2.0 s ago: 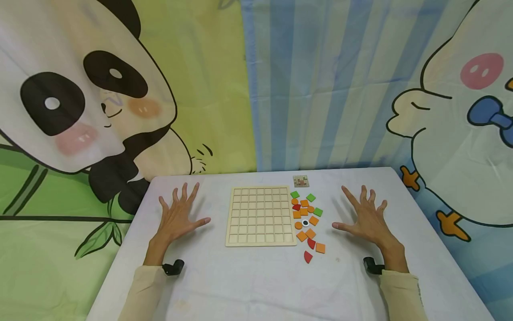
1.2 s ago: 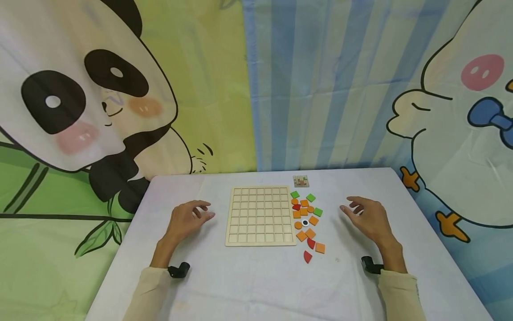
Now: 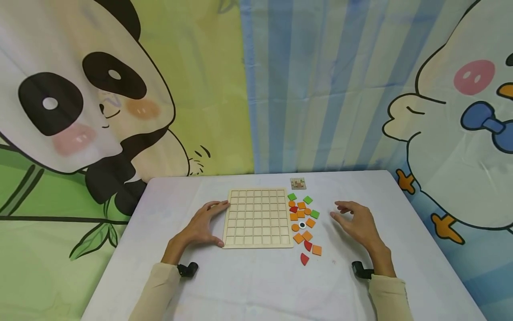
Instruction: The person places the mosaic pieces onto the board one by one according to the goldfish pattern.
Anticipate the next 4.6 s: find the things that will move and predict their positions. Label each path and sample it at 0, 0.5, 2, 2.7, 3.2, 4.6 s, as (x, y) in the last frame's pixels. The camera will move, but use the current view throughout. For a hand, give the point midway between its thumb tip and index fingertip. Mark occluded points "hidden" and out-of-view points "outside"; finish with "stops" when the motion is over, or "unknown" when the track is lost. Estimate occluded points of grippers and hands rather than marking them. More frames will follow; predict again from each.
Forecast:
orange round mosaic piece: (308, 211) (308, 211) (307, 210) (292, 212) (275, 214) (234, 221)
right hand: (333, 210) (323, 211) (305, 213) (289, 214) (274, 216) (229, 222)

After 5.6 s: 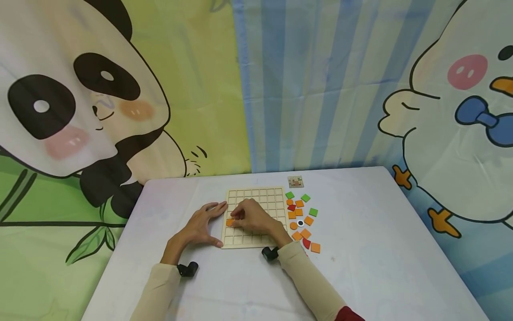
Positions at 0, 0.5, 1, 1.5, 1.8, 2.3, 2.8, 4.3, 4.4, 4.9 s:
orange round mosaic piece: (289, 202) (289, 202) (289, 202) (289, 202) (290, 202) (290, 201) (292, 200) (260, 205) (257, 205) (247, 208)
right hand: (230, 220) (259, 204) (285, 200) (287, 203) (287, 201) (287, 201) (288, 201) (257, 207) (254, 208) (245, 210)

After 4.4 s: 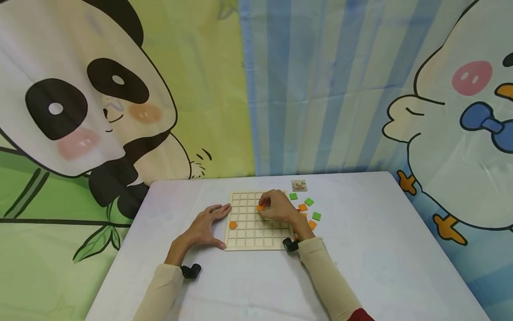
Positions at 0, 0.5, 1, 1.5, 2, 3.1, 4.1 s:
orange round mosaic piece: (261, 208) (250, 210) (242, 209) (236, 209) stops
right hand: (258, 210) (248, 212) (240, 211) (232, 209) (231, 209) (238, 206) (271, 208)

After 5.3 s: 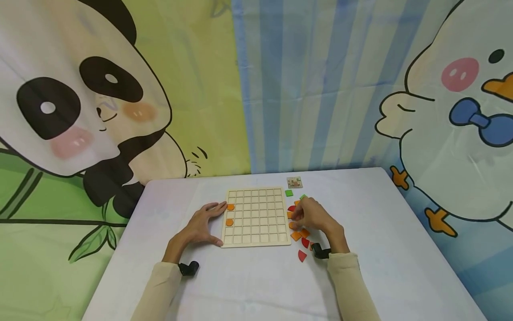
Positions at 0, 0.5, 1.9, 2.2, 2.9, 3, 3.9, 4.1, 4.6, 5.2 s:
orange round mosaic piece: (293, 226) (293, 226) (275, 220) (264, 222) (248, 228) (247, 228) (237, 230) stops
right hand: (290, 224) (291, 227) (272, 223) (262, 225) (246, 229) (244, 229) (234, 231) stops

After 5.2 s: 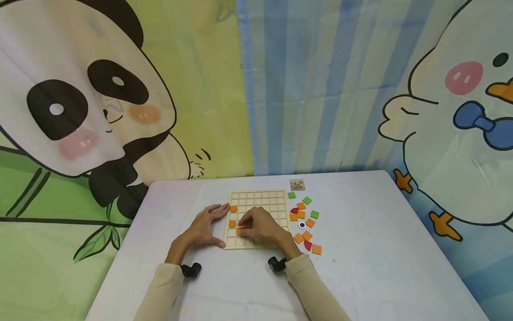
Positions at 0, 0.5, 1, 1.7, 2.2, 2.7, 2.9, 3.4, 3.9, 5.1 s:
right hand: (237, 230) (262, 220) (290, 220) (297, 221) (299, 222) (303, 225) (304, 227) (306, 236) (306, 245) (302, 241)

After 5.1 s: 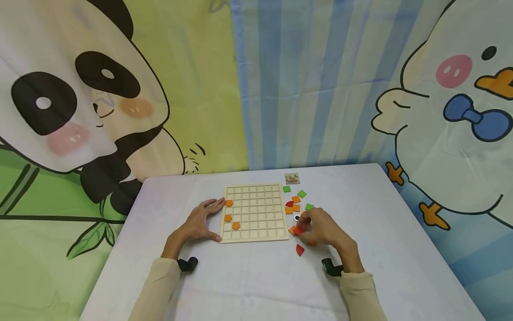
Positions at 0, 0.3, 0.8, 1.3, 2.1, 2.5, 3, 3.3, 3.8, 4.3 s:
red fan-shaped mosaic piece: (297, 231) (286, 227) (264, 224) (250, 225) (245, 225) stops
right hand: (297, 234) (285, 231) (264, 228) (249, 229) (244, 229) stops

